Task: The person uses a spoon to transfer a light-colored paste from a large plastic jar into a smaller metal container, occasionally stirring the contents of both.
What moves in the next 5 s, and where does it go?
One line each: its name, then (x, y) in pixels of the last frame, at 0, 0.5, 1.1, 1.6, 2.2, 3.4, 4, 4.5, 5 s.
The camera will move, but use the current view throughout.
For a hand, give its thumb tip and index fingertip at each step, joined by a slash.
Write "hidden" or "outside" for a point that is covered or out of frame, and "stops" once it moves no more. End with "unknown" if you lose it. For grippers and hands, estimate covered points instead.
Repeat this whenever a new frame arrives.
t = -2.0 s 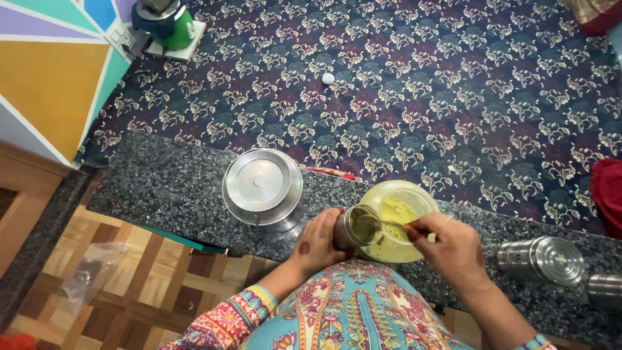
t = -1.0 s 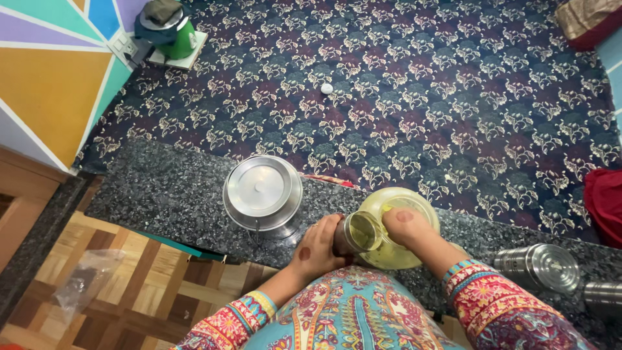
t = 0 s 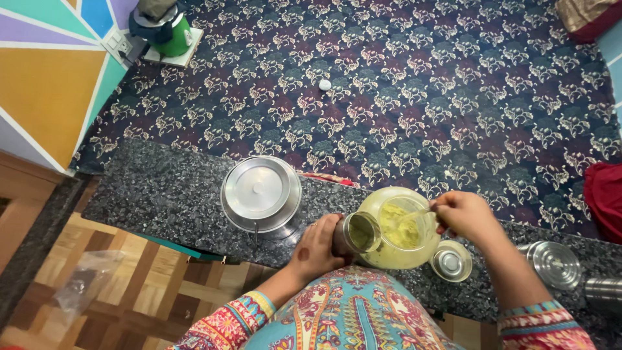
small steel container: (357, 234) (355, 230) (354, 229) (353, 233) (353, 234) (351, 229) (341, 227) (329, 225) (316, 216)
powder-coated spoon: (415, 214) (399, 210) (414, 211) hidden hidden (393, 209) (404, 208) (402, 206) (411, 216)
left hand: (347, 260)/(339, 215) (348, 257)/(339, 213) (349, 255)/(338, 213) (346, 258)/(336, 215) (345, 261)/(337, 215) (346, 256)/(335, 211) (350, 254)/(335, 213) (346, 243)/(327, 207) (333, 240)/(312, 200)
right hand: (438, 210)/(431, 212) (437, 205)/(430, 205) (440, 204)/(441, 204) (379, 225)/(384, 225) (382, 232)/(382, 232) (433, 208)/(427, 208) (433, 210)/(433, 215) (435, 208)/(432, 216) (429, 216)/(436, 216)

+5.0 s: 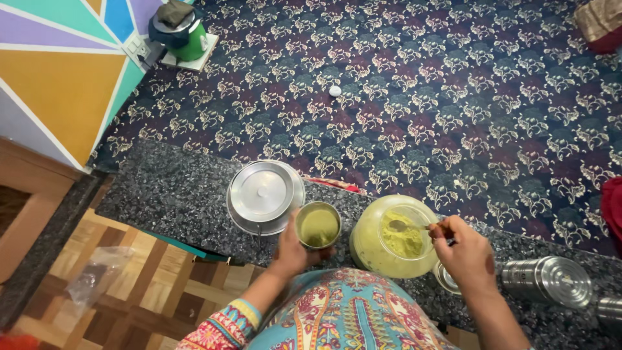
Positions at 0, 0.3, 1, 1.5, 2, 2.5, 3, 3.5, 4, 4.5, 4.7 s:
small steel container: (318, 226) (265, 217) (243, 190) (257, 193) (285, 204) (302, 211) (321, 211) (322, 216) (318, 219) stops
powder-coated spoon: (414, 227) (423, 200) (311, 174) (328, 184) (355, 200) (367, 207) (366, 207) (437, 218) (393, 235) hidden hidden
steel pot with plate lid: (265, 198) (265, 198) (277, 197) (289, 202) (315, 216) (329, 220) (317, 221) stops
left hand: (334, 250)/(314, 208) (291, 240)/(266, 194) (252, 211)/(245, 186) (267, 214)/(257, 184) (293, 229)/(286, 195) (314, 243)/(299, 201) (336, 239)/(307, 193) (338, 239)/(310, 201) (334, 240)/(304, 204) (330, 241)/(303, 204) (329, 243)/(304, 205)
right hand: (433, 227)/(441, 228) (459, 204)/(455, 207) (329, 189)/(319, 184) (345, 202)/(336, 198) (372, 220)/(363, 217) (385, 228)/(376, 222) (386, 226)/(376, 221) (471, 227)/(465, 230) (393, 232)/(400, 230) (389, 235)/(391, 235) (385, 243)/(387, 242)

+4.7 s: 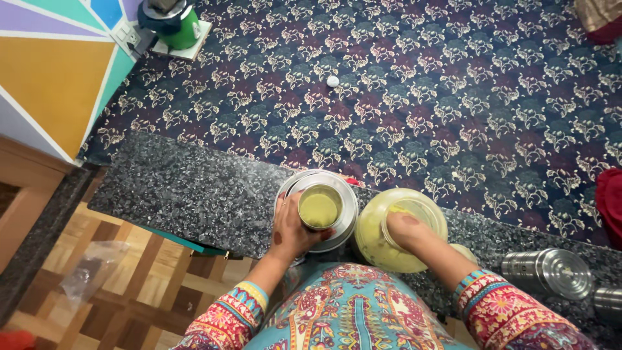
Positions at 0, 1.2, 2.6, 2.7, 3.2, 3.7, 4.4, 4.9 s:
powder-coated spoon: hidden (448, 213) (375, 192) (399, 188) (408, 232) hidden hidden hidden
right hand: (388, 232)/(390, 232) (490, 209)/(484, 216) (417, 187)/(415, 191) (443, 189)/(437, 189) (414, 228)/(416, 225) (390, 235)/(392, 234) (386, 234)/(387, 232) (392, 220)/(398, 230)

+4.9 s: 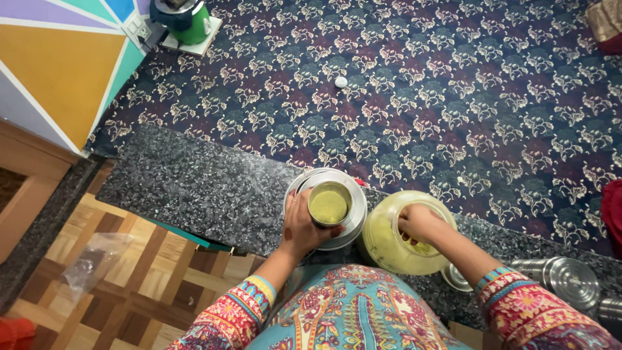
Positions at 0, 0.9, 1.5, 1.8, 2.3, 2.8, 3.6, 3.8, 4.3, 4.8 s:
powder-coated spoon: hidden (438, 215) (408, 173) (356, 183) (348, 197) (431, 190) hidden hidden hidden hidden
right hand: (397, 222)/(402, 232) (465, 202)/(453, 204) (445, 160)/(430, 159) (388, 174)/(380, 176) (373, 209)/(366, 204) (471, 185)/(459, 184) (406, 212)/(410, 221) (408, 217)/(413, 225) (408, 228)/(414, 234) (404, 231)/(409, 235)

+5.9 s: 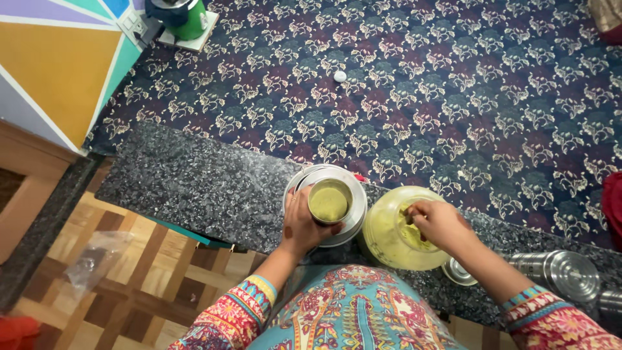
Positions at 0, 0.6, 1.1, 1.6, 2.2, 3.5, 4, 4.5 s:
small steel container: (329, 201) (329, 201) (331, 202) (338, 198) stops
powder-coated spoon: (408, 216) (439, 214) (442, 212) (422, 175) (350, 187) (336, 201) (334, 195) (342, 198)
right hand: (417, 217)/(412, 217) (465, 205)/(451, 206) (472, 200)/(457, 202) (454, 153)/(438, 160) (372, 180)/(370, 176) (348, 211)/(346, 202) (345, 201)/(341, 191) (354, 205)/(349, 196)

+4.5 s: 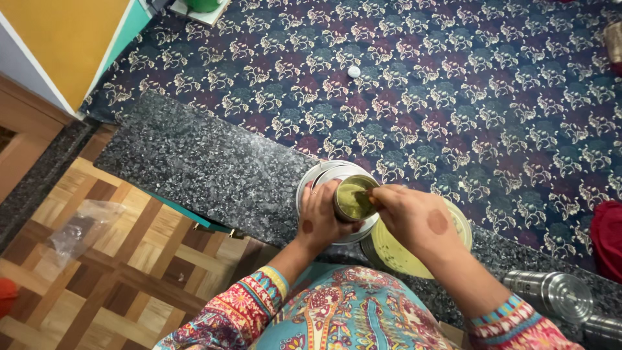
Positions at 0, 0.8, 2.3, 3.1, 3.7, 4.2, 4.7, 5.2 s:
powder-coated spoon: (365, 196) (361, 205) (366, 202) (454, 215) hidden hidden hidden hidden
right hand: (378, 205)/(373, 195) (368, 215)/(366, 207) (388, 219)/(385, 207) (484, 211)/(472, 208) (414, 226)/(414, 227) (406, 222)/(406, 222) (400, 226)/(401, 225) (409, 227)/(410, 225)

